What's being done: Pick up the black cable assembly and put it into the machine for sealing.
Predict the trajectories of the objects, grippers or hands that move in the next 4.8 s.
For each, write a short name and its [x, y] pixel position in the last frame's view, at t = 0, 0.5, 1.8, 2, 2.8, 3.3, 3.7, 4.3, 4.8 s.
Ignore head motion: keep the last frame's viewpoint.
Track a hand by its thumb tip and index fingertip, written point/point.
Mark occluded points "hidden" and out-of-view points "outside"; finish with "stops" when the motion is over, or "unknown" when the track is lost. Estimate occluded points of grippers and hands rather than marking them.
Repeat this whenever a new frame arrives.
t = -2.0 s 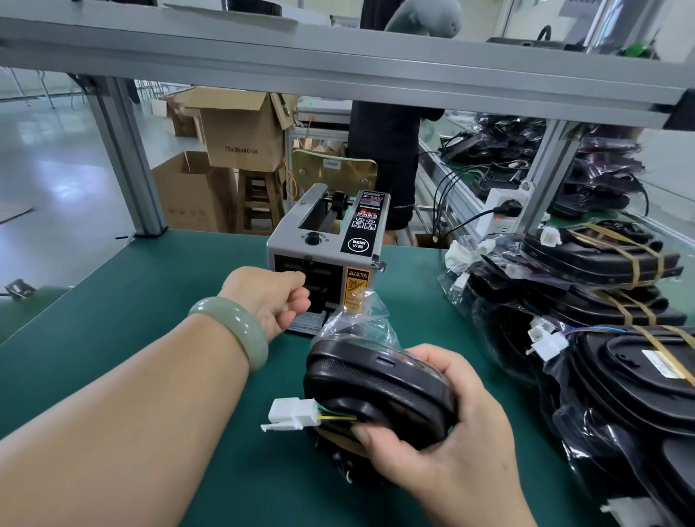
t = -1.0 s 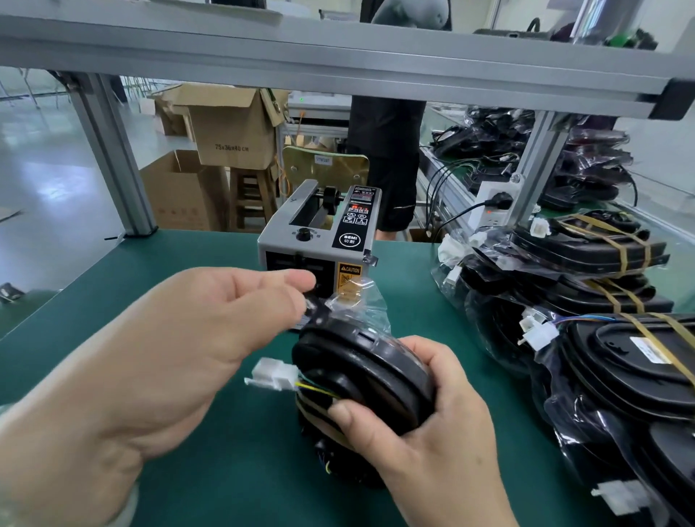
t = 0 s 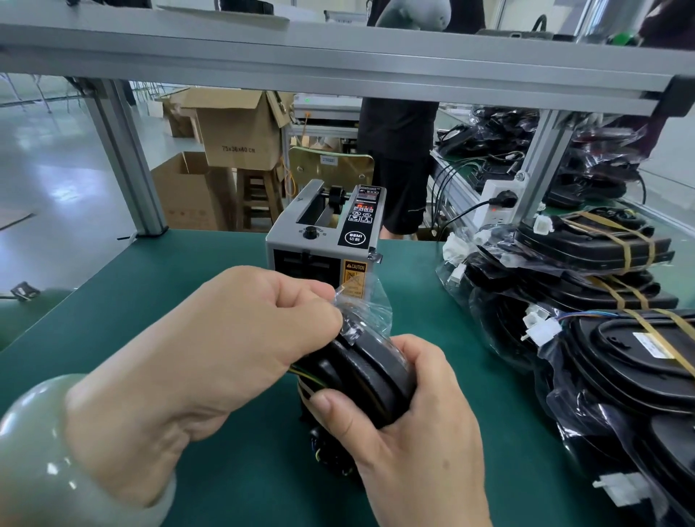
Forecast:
black cable assembly in plastic with rubber bands: [354, 382] [353, 383] [368, 381] [352, 386] [365, 389] [360, 388] [358, 388] [358, 388] [353, 391]
left hand: [335, 309]/[355, 318] [338, 315]/[329, 344] [340, 327]/[350, 334] [339, 324]/[342, 336] [349, 323]/[336, 343] [339, 325]/[306, 348] [331, 324]/[300, 345] [333, 331]/[331, 344] [336, 320]/[336, 315]
right hand: [303, 421]/[374, 338] [297, 440]/[367, 338] [342, 395]/[377, 316] unknown

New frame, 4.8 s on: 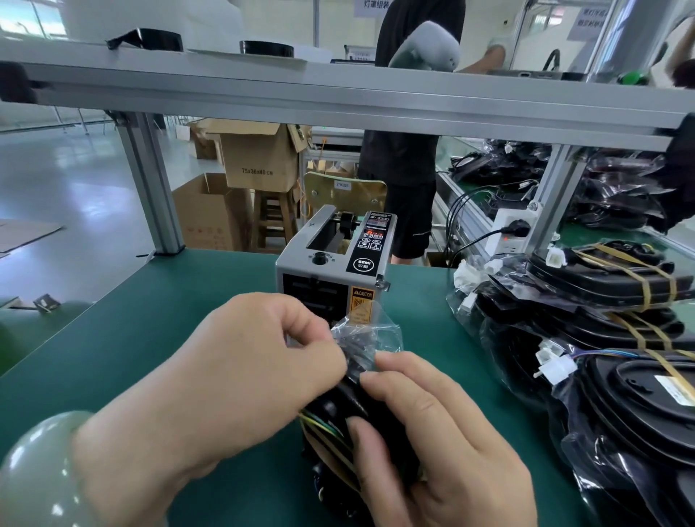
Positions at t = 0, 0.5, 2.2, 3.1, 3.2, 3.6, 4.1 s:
black cable assembly in plastic with rubber bands: [352, 428] [366, 425] [333, 439] [370, 440] [371, 434] [365, 432] [362, 441]
left hand: [338, 352]/[339, 346] [364, 319]/[368, 314] [322, 386]/[336, 357] [332, 447]/[347, 367] [327, 439]/[345, 369] [306, 297]/[310, 308] [310, 298]/[311, 305]
right hand: [358, 405]/[352, 377] [348, 421]/[385, 403] unknown

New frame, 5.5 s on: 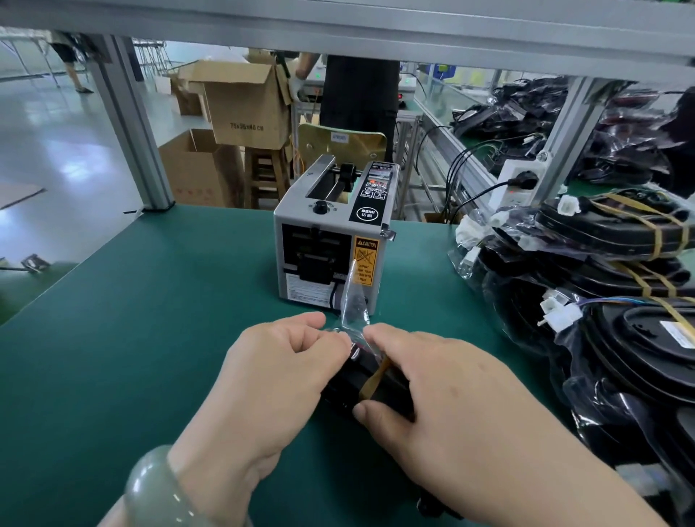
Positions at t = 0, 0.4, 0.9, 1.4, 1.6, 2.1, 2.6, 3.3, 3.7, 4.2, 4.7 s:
black cable assembly in plastic with rubber bands: [378, 389] [375, 390] [379, 388] [377, 383] [380, 383] [400, 411] [383, 387] stops
left hand: [347, 332]/[344, 371] [345, 336]/[344, 374] [351, 337]/[352, 360] [350, 313]/[336, 310] [376, 323]/[339, 302] [329, 305]/[338, 314] [347, 311]/[329, 290] [314, 251]/[317, 256] [310, 248]/[309, 259] [313, 246]/[315, 256] [305, 248]/[308, 258]
right hand: [341, 404]/[363, 358] [339, 404]/[361, 357] [339, 397]/[377, 368] [345, 386]/[365, 348] [349, 384]/[365, 349] outside/[415, 409] [392, 502]/[406, 361] [433, 414]/[436, 381] [432, 417]/[436, 380] [431, 422]/[435, 382] [431, 420]/[434, 375]

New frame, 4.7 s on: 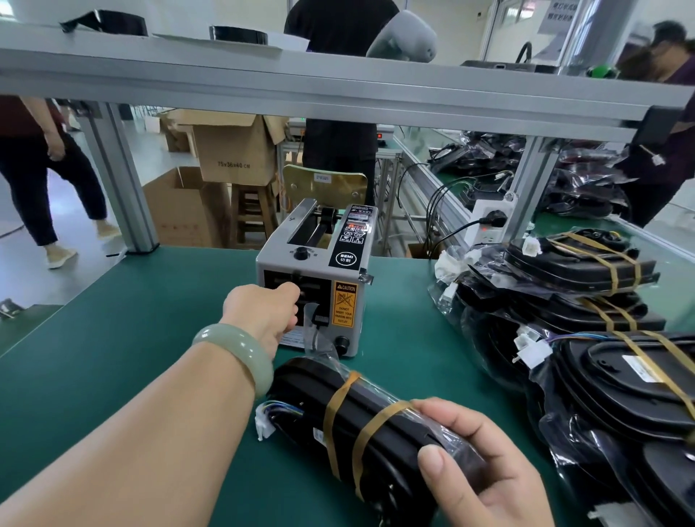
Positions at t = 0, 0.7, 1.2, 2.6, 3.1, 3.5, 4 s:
black cable assembly in plastic with rubber bands: [364, 435] [396, 459] [393, 463] [395, 474] [399, 480] [397, 481] [392, 476]
left hand: [287, 291]/[290, 302] [408, 438]/[411, 450] [386, 432]/[373, 454] [390, 445]/[395, 454] [406, 456]/[422, 440] [418, 454]/[388, 424] [439, 474]/[388, 414]
right hand: [408, 471]/[409, 424] [455, 459]/[425, 446] [440, 418]/[411, 434] [440, 425]/[409, 432] [442, 427]/[410, 436] [440, 429]/[413, 435] [443, 426]/[416, 439]

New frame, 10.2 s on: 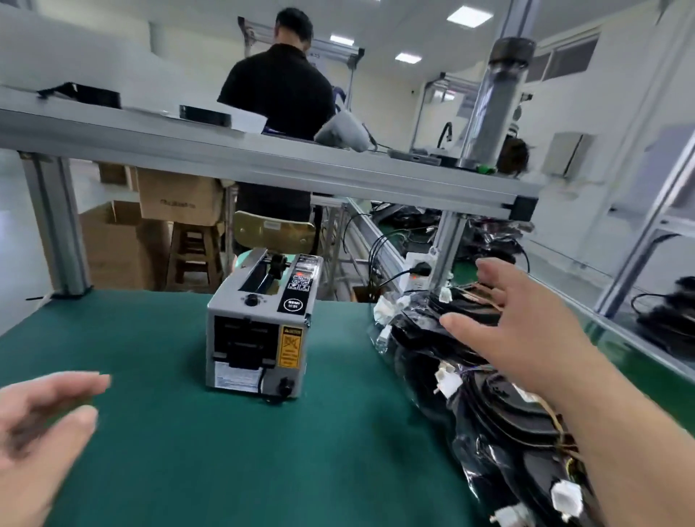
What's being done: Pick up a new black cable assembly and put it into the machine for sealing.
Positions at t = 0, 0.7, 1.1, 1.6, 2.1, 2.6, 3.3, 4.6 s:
black cable assembly in plastic with rubber bands: [476, 304] [483, 308] [478, 290] [304, 415] [324, 449] [306, 453] [317, 432] [309, 442]

